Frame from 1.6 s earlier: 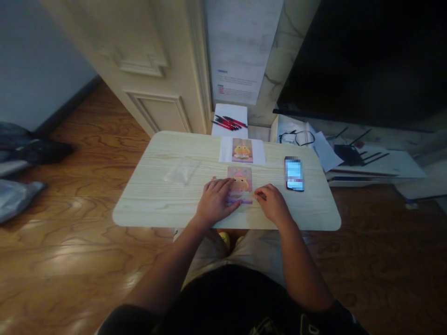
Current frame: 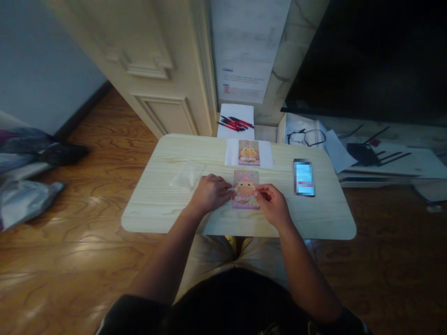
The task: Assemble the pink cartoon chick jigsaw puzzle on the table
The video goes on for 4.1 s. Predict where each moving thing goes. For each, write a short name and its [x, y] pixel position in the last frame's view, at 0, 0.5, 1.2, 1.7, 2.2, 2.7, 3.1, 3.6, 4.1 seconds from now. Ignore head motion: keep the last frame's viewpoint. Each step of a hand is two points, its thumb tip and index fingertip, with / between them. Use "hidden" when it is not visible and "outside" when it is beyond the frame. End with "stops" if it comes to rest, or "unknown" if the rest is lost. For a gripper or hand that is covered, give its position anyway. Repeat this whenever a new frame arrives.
left hand: [233, 192]/[232, 189] [231, 200]/[235, 193] [236, 205]/[240, 195] [238, 207]/[241, 192] [234, 200]/[232, 186] [254, 214]/[249, 185] [270, 217]/[268, 196] [254, 212]/[255, 199] [255, 212]/[255, 194]
right hand: [255, 193]/[256, 190] [261, 196]/[255, 191] [260, 196]/[255, 192] [257, 201]/[249, 195] [262, 199]/[257, 193] [288, 197]/[287, 189] [289, 202]/[284, 196] [278, 200]/[275, 200] [304, 186]/[304, 180]

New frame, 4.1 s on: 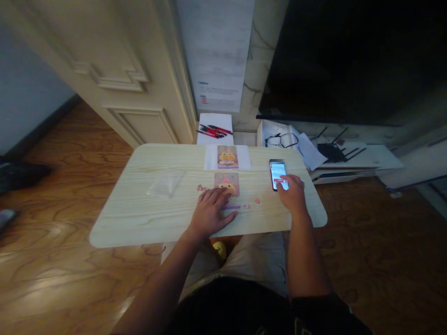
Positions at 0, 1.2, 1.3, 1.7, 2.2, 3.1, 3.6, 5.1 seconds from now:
left hand: [234, 212]/[234, 195] [234, 205]/[229, 185] [226, 209]/[222, 192] [223, 211]/[223, 202] [222, 211]/[222, 199] [222, 208]/[220, 195] [218, 210]/[218, 190] [229, 208]/[227, 186]
right hand: [279, 183]/[279, 178] [260, 188]/[255, 182] [253, 196]/[249, 190] [248, 207]/[247, 205] [250, 204]/[248, 200] [238, 210]/[237, 198] [238, 211]/[236, 194] [234, 205]/[230, 187]

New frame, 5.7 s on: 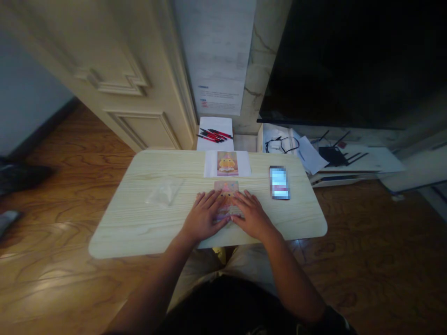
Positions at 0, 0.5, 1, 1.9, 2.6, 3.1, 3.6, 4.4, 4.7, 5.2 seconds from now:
small pink jigsaw piece: [203, 198] [203, 198] [203, 198] [202, 203] [202, 205] [223, 197] [225, 204] [233, 208] stops
left hand: [228, 219]/[227, 196] [226, 217]/[227, 194] [198, 206]/[198, 196] [197, 210]/[201, 207] [191, 210]/[194, 204] [195, 209]/[198, 205] [220, 207]/[219, 206] [225, 217]/[226, 208] stops
right hand: [233, 217]/[231, 198] [235, 215]/[232, 196] [228, 217]/[222, 199] [204, 210]/[201, 206] [206, 211]/[202, 205] [227, 203]/[222, 199] [229, 208]/[224, 206] [238, 210]/[233, 210] stops

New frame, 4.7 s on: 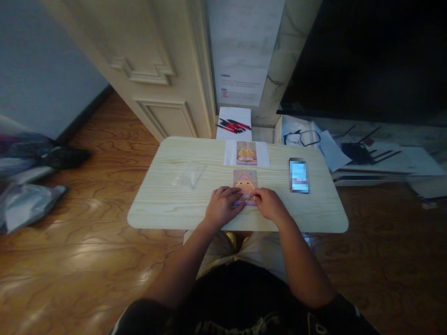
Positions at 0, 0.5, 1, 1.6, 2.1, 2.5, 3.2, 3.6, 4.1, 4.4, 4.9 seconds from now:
small pink jigsaw piece: hidden hidden hidden hidden [276, 196] [278, 198] [273, 198] [263, 193] [257, 194] stops
left hand: [244, 203]/[244, 196] [244, 203]/[244, 195] [244, 203]/[244, 195] [243, 203]/[244, 196] [244, 204]/[246, 194] [260, 213]/[261, 193] [231, 203]/[233, 193] [243, 211]/[248, 200] unknown
right hand: [256, 197]/[250, 196] [255, 197]/[250, 198] [253, 198]/[251, 198] [261, 196]/[255, 195] [282, 195]/[274, 191] [281, 201]/[277, 195] [277, 199]/[275, 197] [263, 195]/[261, 190] [259, 197]/[254, 195] [260, 197]/[255, 193] [259, 200]/[258, 198]

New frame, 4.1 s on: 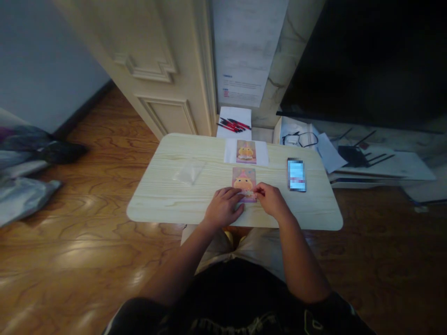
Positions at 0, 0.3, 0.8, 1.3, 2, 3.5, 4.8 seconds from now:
pink and yellow jigsaw piece: hidden hidden hidden [269, 195] [266, 196] [257, 193] [251, 190]
right hand: [257, 194]/[253, 192] [258, 194]/[253, 191] [257, 197]/[256, 195] [269, 194]/[269, 194] [268, 197]/[266, 196] [258, 195]/[256, 191] [254, 191]/[254, 192]

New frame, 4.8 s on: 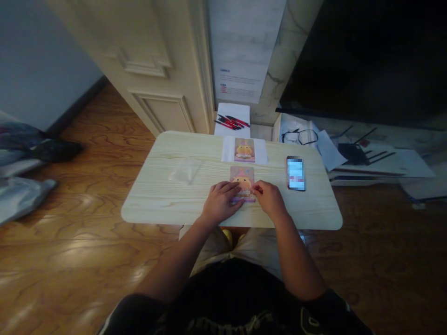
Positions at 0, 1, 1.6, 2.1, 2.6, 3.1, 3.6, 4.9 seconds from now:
small pink jigsaw piece: hidden hidden [275, 199] [275, 199] [254, 195] stops
left hand: [242, 200]/[244, 190] [242, 201]/[244, 189] [242, 201]/[243, 188] [241, 201]/[243, 189] [242, 201]/[242, 189] [242, 200]/[243, 189] [241, 201]/[242, 189] [232, 196]/[236, 183]
right hand: [253, 191]/[252, 192] [252, 190]/[261, 189] [284, 194]/[278, 191] [275, 199]/[275, 198] [255, 195]/[253, 194] [255, 195]/[253, 194] [261, 194]/[260, 194] [262, 194]/[264, 196]

